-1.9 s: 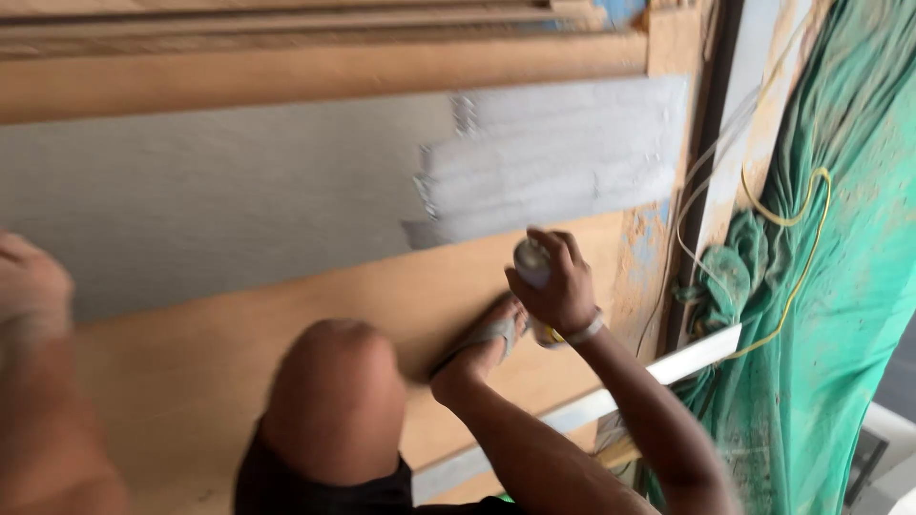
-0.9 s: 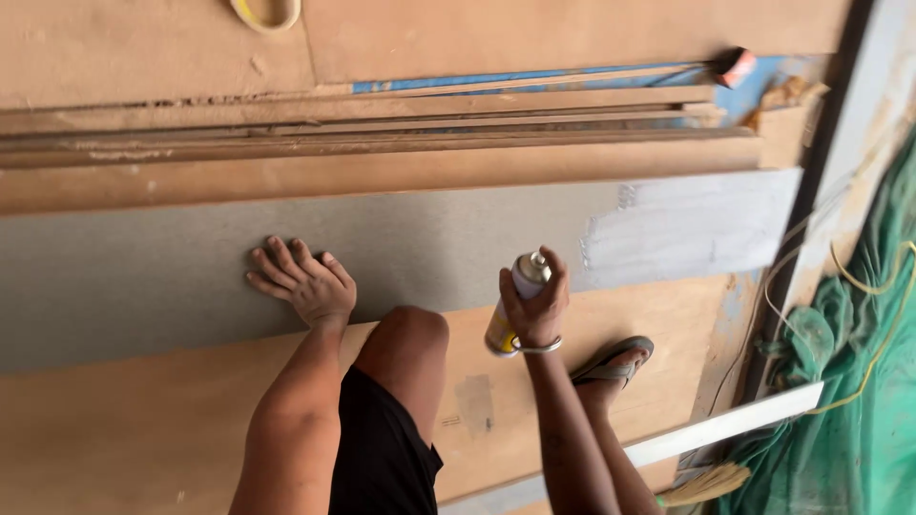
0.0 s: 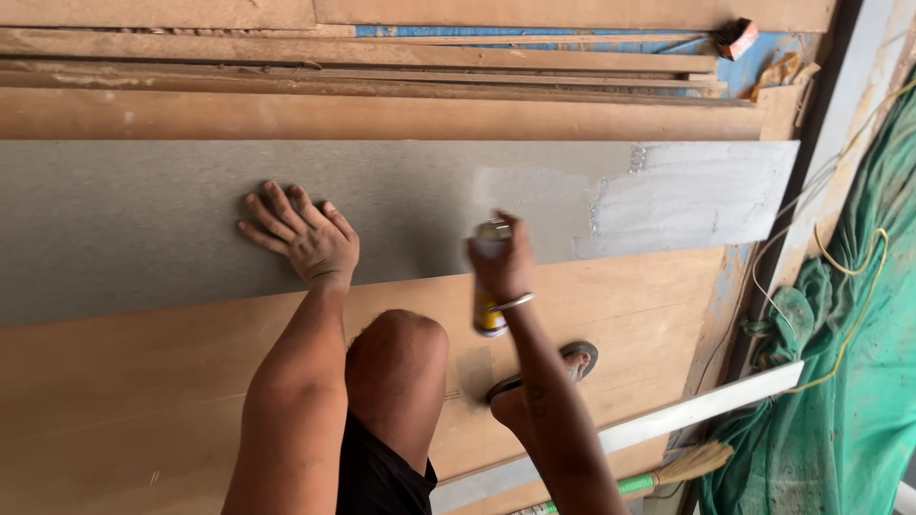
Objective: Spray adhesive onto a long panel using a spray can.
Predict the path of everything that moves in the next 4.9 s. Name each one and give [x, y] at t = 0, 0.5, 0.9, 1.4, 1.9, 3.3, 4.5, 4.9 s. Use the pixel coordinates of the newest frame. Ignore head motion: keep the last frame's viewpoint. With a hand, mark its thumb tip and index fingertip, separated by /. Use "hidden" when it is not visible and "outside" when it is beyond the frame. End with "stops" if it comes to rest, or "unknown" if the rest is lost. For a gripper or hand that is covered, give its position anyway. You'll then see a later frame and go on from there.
white and yellow spray adhesive can: [491, 279] [475, 261] [596, 248] [605, 231] [512, 237] [633, 233] [497, 278] [610, 284]
right hand: [472, 241]/[499, 212] [450, 220]/[477, 189] [592, 203]/[631, 180] [602, 186]/[642, 162] [495, 194]/[527, 162] [638, 190]/[678, 169] [481, 236]/[509, 210] [616, 241]/[655, 227]

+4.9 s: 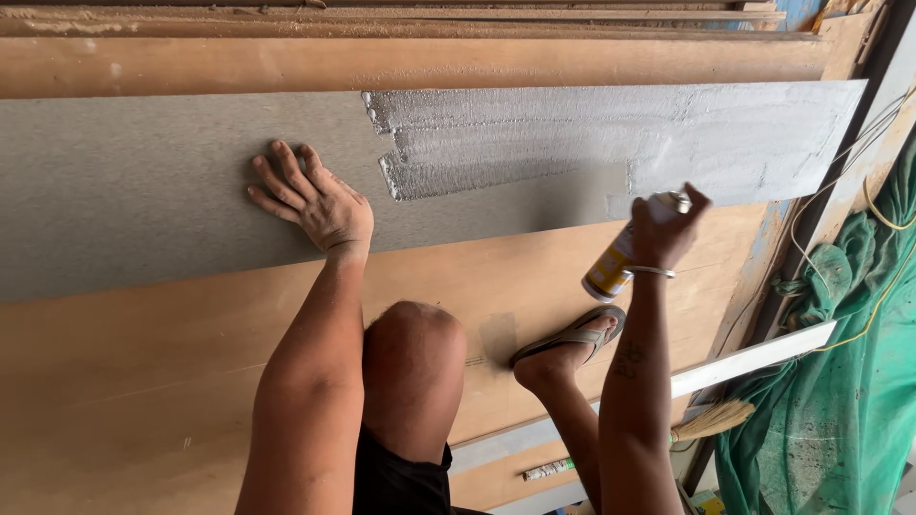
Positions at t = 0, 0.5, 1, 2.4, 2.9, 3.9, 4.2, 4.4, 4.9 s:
white and yellow spray adhesive can: [631, 249] [481, 280] [458, 300] [402, 310] [433, 306] [592, 288] [479, 308] [402, 306] [608, 272]
left hand: [325, 178]/[303, 145] [329, 177]/[305, 147] [277, 182]/[288, 164] [265, 191]/[281, 172] [263, 191]/[281, 171] [255, 189]/[277, 171] [254, 189]/[276, 173] [252, 188]/[273, 173] [247, 189]/[265, 169]
right hand: [639, 202]/[683, 187] [462, 237]/[495, 208] [432, 259]/[459, 229] [373, 300]/[392, 263] [405, 295]/[432, 263] [585, 245]/[622, 226] [452, 275]/[478, 244] [377, 301]/[394, 262] [608, 226]/[647, 208]

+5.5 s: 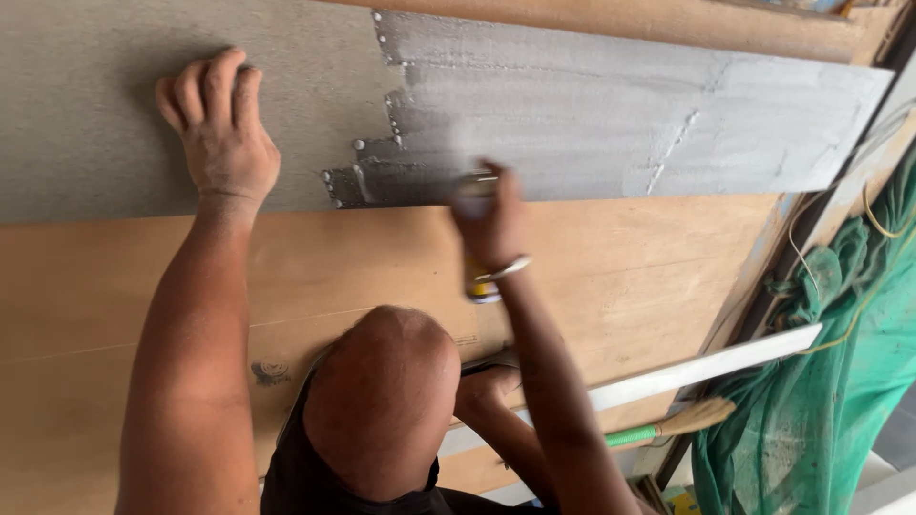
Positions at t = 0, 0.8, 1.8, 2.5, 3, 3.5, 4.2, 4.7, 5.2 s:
white and yellow spray adhesive can: [479, 239] [404, 274] [386, 260] [292, 282] [331, 255] [514, 289] [407, 263] [378, 266] [367, 273]
left hand: [231, 107]/[252, 88] outside outside [30, 41]/outside outside outside outside [2, 50]/outside outside
right hand: [452, 195]/[482, 161] [377, 290]/[414, 230] [394, 211]/[399, 223] [280, 243]/[307, 263] [328, 229]/[343, 239] [571, 250]/[549, 268] [398, 241]/[404, 243] [374, 236]/[371, 235] [382, 210]/[384, 221]

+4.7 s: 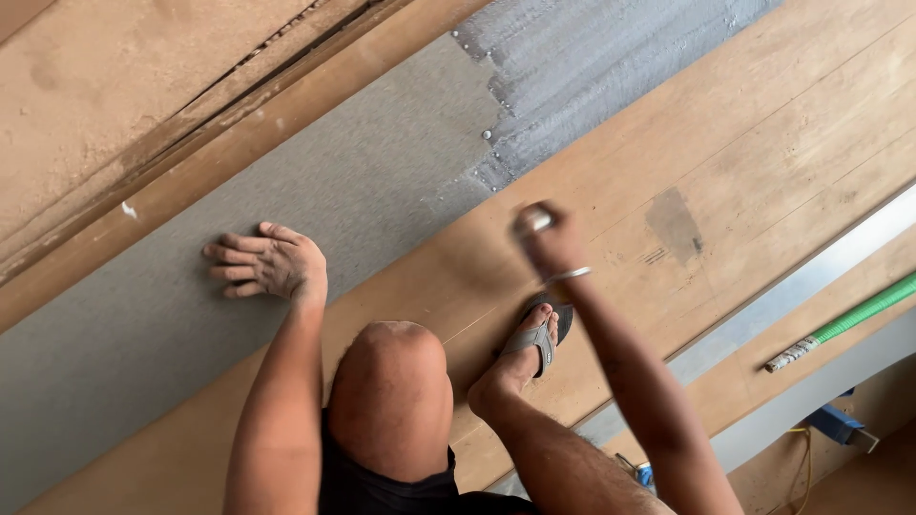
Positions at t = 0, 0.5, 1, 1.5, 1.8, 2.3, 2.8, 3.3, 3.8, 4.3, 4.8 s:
white and yellow spray adhesive can: [537, 235] [530, 246] [413, 298] [558, 209] [433, 271] [465, 226] [451, 218] [372, 254] [516, 147] [480, 158] [281, 300]
left hand: [265, 226]/[221, 237] [148, 285]/[102, 300] [160, 282]/[114, 291] [168, 282]/[116, 290] [169, 282]/[121, 291] [175, 285]/[126, 293] [175, 285]/[127, 294] [183, 286]/[133, 296] [184, 287]/[128, 298] [186, 285]/[133, 297] [171, 292]/[127, 300]
right hand: [522, 212]/[518, 215] [515, 191]/[520, 201] [383, 280]/[392, 278] [563, 133]/[564, 167] [395, 234]/[400, 237] [450, 162]/[448, 171] [422, 146]/[431, 166] [320, 199]/[339, 214] [513, 42]/[518, 82] [464, 56]/[473, 92] [216, 245]/[253, 258]

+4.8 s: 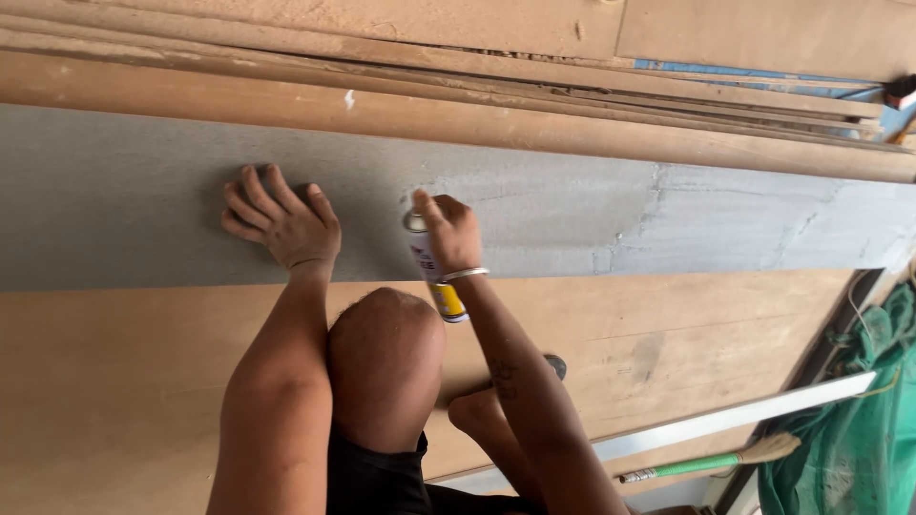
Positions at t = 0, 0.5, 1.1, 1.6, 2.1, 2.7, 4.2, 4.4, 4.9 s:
white and yellow spray adhesive can: [434, 266] [548, 259] [560, 252] [461, 254] [626, 262] [604, 261] [601, 303] [534, 308] [443, 294]
right hand: [422, 191]/[423, 214] [571, 189]/[564, 216] [577, 183]/[571, 206] [454, 182]/[449, 200] [671, 200]/[652, 223] [636, 199]/[617, 224] [636, 251]/[619, 271] [543, 254]/[535, 266] [436, 269]/[434, 270]

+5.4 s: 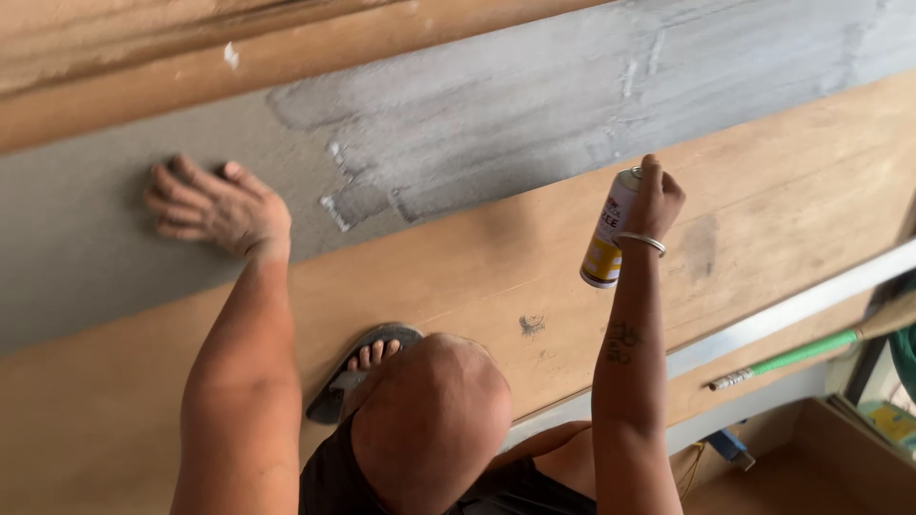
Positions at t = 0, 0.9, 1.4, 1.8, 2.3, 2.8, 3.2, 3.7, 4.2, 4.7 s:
white and yellow spray adhesive can: [613, 227] [448, 305] [592, 281] [528, 283] [411, 322] [610, 278] [476, 280] [299, 282] [257, 267] [363, 327]
left hand: [225, 163]/[172, 155] [222, 221]/[199, 190] [219, 222]/[200, 195] [217, 224]/[196, 198] [204, 224]/[191, 199] [180, 233]/[161, 212] [26, 257]/[33, 250] outside outside outside
right hand: [653, 156]/[639, 190] [432, 251]/[437, 250] [633, 219]/[624, 250] [538, 220]/[535, 241] [389, 270]/[391, 271] [656, 215]/[639, 248] [471, 224]/[465, 225] [233, 270]/[270, 266] [232, 245]/[264, 244] [395, 262]/[391, 285]

